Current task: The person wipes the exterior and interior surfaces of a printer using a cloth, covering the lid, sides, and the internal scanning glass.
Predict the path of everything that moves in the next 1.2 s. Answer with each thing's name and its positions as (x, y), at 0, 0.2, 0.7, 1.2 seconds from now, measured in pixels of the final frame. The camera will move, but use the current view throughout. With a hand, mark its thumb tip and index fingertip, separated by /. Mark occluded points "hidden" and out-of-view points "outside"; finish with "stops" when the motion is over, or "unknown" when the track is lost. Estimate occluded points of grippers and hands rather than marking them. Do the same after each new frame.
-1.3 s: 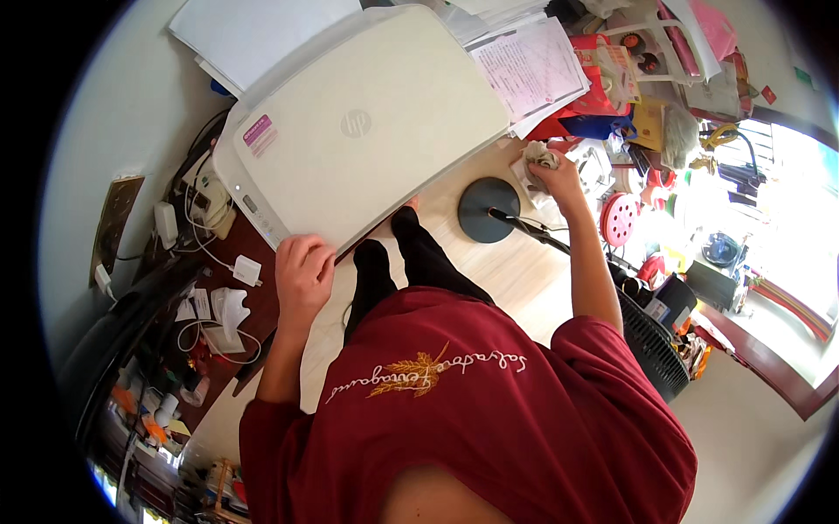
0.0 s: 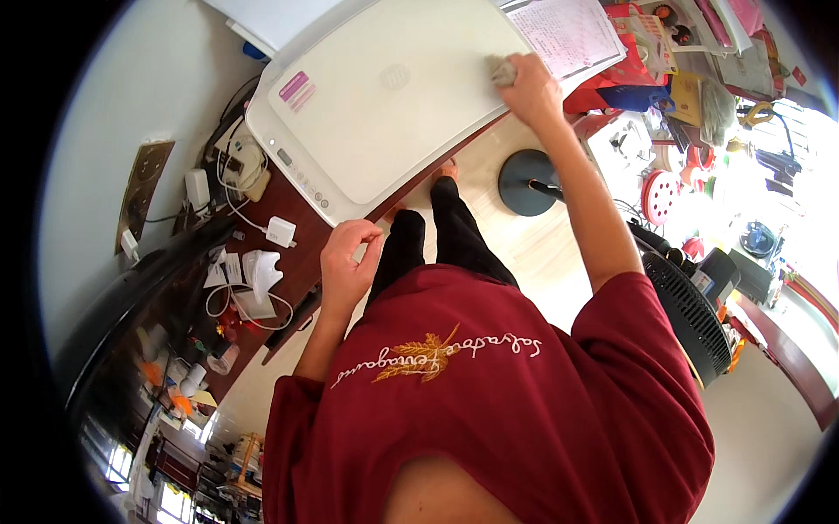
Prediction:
crumpled grey cloth: (501, 72) (406, 196) (359, 192) (338, 134)
left hand: (375, 238)/(375, 233) (368, 240)/(366, 236) (342, 266)/(340, 262) (329, 276)/(328, 273)
right hand: (496, 81)/(502, 64) (418, 200)/(414, 184) (373, 197)/(368, 185) (345, 147)/(341, 132)

